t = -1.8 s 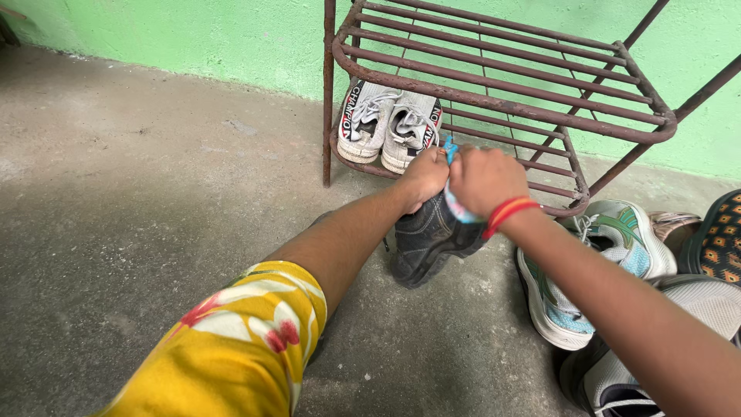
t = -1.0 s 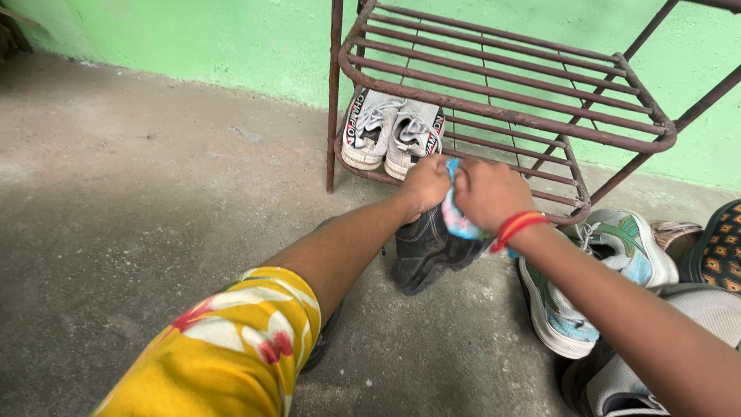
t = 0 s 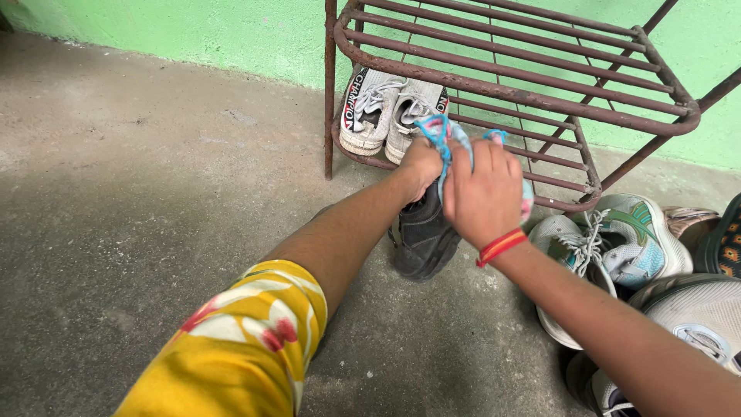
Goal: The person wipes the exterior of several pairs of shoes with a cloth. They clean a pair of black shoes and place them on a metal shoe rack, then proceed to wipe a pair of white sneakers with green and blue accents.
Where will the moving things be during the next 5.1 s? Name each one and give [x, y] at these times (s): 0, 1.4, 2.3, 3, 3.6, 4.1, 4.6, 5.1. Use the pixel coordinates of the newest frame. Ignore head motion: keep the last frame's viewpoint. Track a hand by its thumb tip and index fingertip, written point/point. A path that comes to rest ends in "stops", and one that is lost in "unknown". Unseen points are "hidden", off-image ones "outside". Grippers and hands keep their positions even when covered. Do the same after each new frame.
black work shoe: [426, 232] [442, 230] [413, 313] [420, 304] [404, 303] [416, 306] [419, 306] [424, 307]
blue floral cloth: [463, 156] [483, 175] [483, 248] [457, 251] [430, 233] [441, 233] [453, 255] [467, 286]
left hand: [449, 148]/[449, 149] [447, 187]/[429, 179] [444, 256]/[428, 249] [448, 242]/[434, 243] [419, 237]/[406, 240] [426, 240]/[418, 237] [430, 244]/[424, 237] [436, 246]/[429, 240]
right hand: [451, 174]/[456, 144] [460, 191]/[473, 138] [490, 220]/[494, 218] [456, 251]/[460, 238] [429, 235]/[434, 220] [446, 243]/[449, 234] [452, 272]/[454, 264] [469, 288]/[455, 274]

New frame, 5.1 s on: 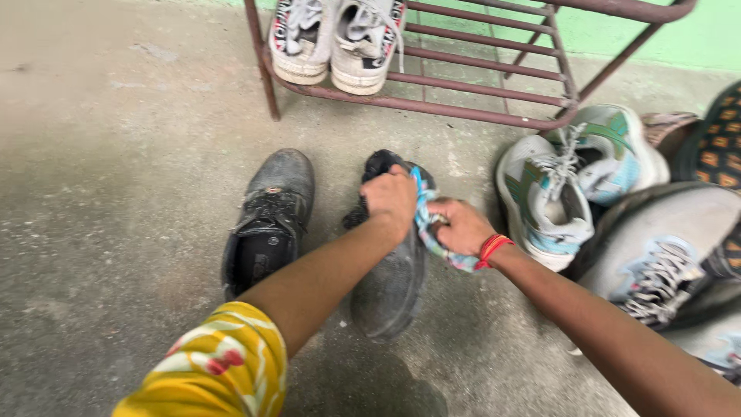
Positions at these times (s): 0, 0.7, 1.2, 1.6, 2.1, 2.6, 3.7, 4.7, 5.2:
black work shoe: [391, 253] [369, 246] [372, 243] [382, 238] [391, 223] [388, 198] [387, 195] [390, 189] [391, 184]
blue floral cloth: [433, 226] [385, 202] [424, 182] [428, 205] [406, 225] [398, 194] [381, 232] [373, 248] [374, 236]
left hand: [399, 185]/[390, 180] [377, 166]/[363, 177] [409, 207]/[397, 202] [400, 236]/[393, 191] [369, 272]/[398, 203] [378, 223]/[384, 177] [365, 232]/[394, 165] [365, 210]/[395, 163] [384, 199]/[398, 170]
right hand: [436, 228]/[420, 215] [393, 241]/[382, 205] [423, 173]/[420, 158] [438, 200]/[439, 183] [402, 262]/[413, 235] [389, 228]/[405, 199] [377, 257]/[383, 231] [372, 278]/[372, 256] [373, 263]/[369, 233]

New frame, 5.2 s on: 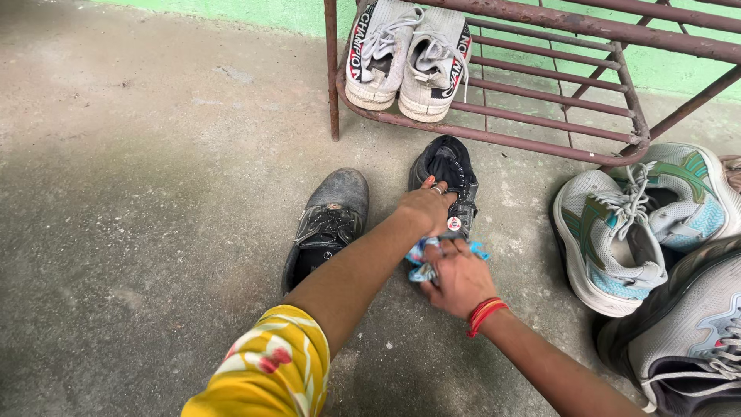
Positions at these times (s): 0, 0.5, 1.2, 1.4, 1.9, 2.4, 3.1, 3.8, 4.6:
black work shoe: [446, 208] [441, 224] [436, 233] [446, 241] [434, 237] [428, 271] [424, 267] stops
blue floral cloth: [431, 258] [478, 236] [461, 258] [514, 212] [482, 194] [481, 293] [425, 192] [454, 235] [427, 194]
left hand: [438, 222]/[453, 195] [465, 221]/[449, 186] [452, 217]/[448, 199] [470, 236]/[461, 213] [473, 252]/[482, 242] [437, 264]/[430, 259] [443, 250]/[420, 213] [446, 245]/[416, 211] [448, 248]/[418, 212]
right hand: [428, 285]/[426, 255] [480, 239]/[476, 231] [465, 271]/[460, 257] [510, 216]/[517, 210] [498, 224]/[481, 201] [476, 260]/[467, 270] [432, 218]/[433, 218] [447, 217]/[458, 214] [431, 217]/[442, 224]

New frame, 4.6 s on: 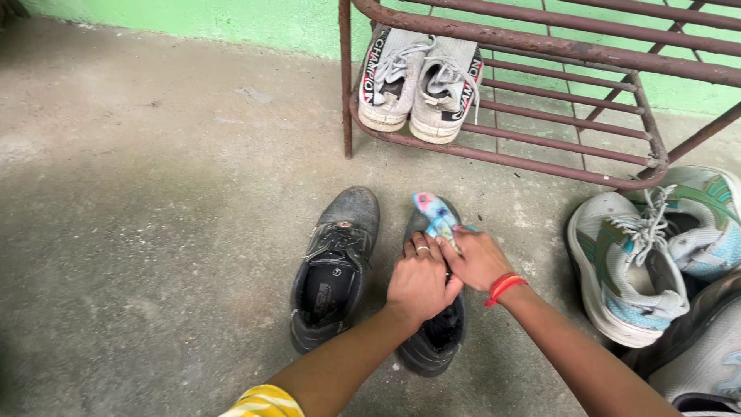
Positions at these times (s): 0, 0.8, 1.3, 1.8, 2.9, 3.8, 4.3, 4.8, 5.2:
black work shoe: [431, 290] [436, 288] [435, 291] [435, 295] [431, 295] [451, 284] [528, 280] [573, 189] [526, 137]
black work shoe: [333, 269] [333, 269] [333, 269] [333, 269] [327, 281] [377, 261] [407, 263] [420, 153] [411, 106]
blue floral cloth: [438, 220] [480, 292] [441, 214] [475, 279] [510, 311] stops
left hand: [459, 275]/[428, 238] [458, 269]/[428, 233] [452, 272]/[429, 236] [454, 271]/[428, 238] [363, 313]/[351, 293] [376, 316]/[384, 294] [420, 286]/[429, 260] [423, 205]/[443, 185] [412, 168]/[431, 146]
right hand: [442, 243]/[453, 249] [473, 260]/[482, 278] [441, 233]/[449, 208] [468, 259]/[481, 259] [448, 304]/[460, 276] [437, 351]/[441, 300] [523, 288]/[539, 249] [549, 220]/[607, 201] [505, 176]/[544, 168]

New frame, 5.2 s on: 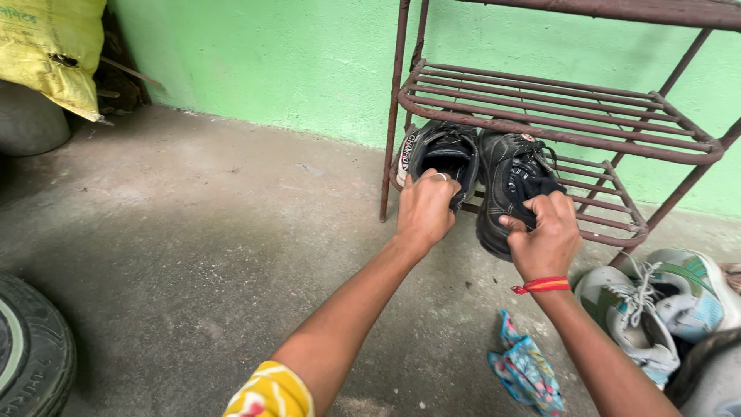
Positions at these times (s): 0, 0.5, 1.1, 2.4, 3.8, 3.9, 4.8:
black work shoe: [515, 191] [509, 176] [489, 154] [479, 145] [471, 146] stops
black work shoe: [442, 168] [446, 149] [439, 132] [429, 131] [417, 134] stops
left hand: [440, 211]/[453, 196] [437, 180]/[451, 167] [447, 152]/[451, 136] [440, 133]/[407, 112] [455, 184]/[423, 140] [462, 187]/[431, 142] [541, 260]/[553, 217]
right hand: [504, 219]/[530, 213] [500, 191]/[522, 184] [479, 153]/[500, 144] [458, 145]/[494, 133] [462, 207]/[505, 168] [469, 208]/[510, 169] [552, 263]/[576, 229]

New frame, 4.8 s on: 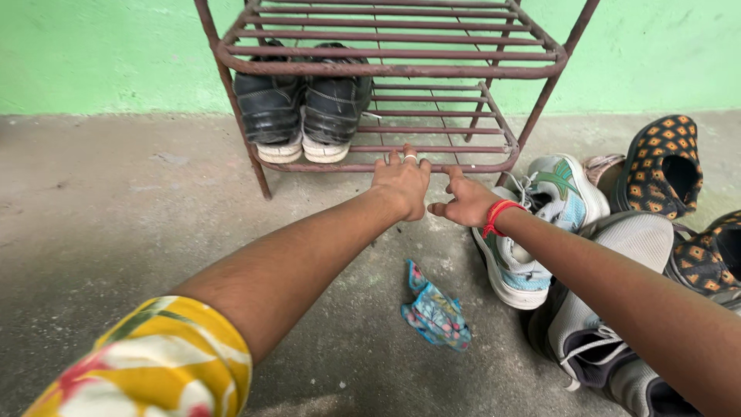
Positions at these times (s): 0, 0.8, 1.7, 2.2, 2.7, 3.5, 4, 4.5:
blue floral cloth: [434, 310] [433, 327] [540, 264] [506, 269] [522, 285] [562, 260] [461, 298] [406, 340]
white sneaker with green and blue accents: [512, 255] [512, 255] [501, 243] [461, 244] [389, 250] [395, 257] [393, 254] [353, 260]
white sneaker with green and blue accents: [564, 197] [564, 197] [557, 192] [544, 198] [524, 210] [536, 206] [472, 237] [424, 268]
left hand: [417, 211]/[421, 163] [412, 278]/[413, 238] [510, 297]/[510, 262] [457, 289]/[459, 261] [370, 285]/[377, 261] [388, 307]/[393, 289] [386, 305]/[390, 289] [340, 310]/[351, 295]
right hand: [432, 210]/[449, 167] [419, 313]/[413, 295] [532, 240]/[529, 217] [501, 248]/[503, 216] [500, 263]/[497, 239] [517, 246]/[518, 243] [439, 260]/[444, 247] [386, 304]/[393, 291]

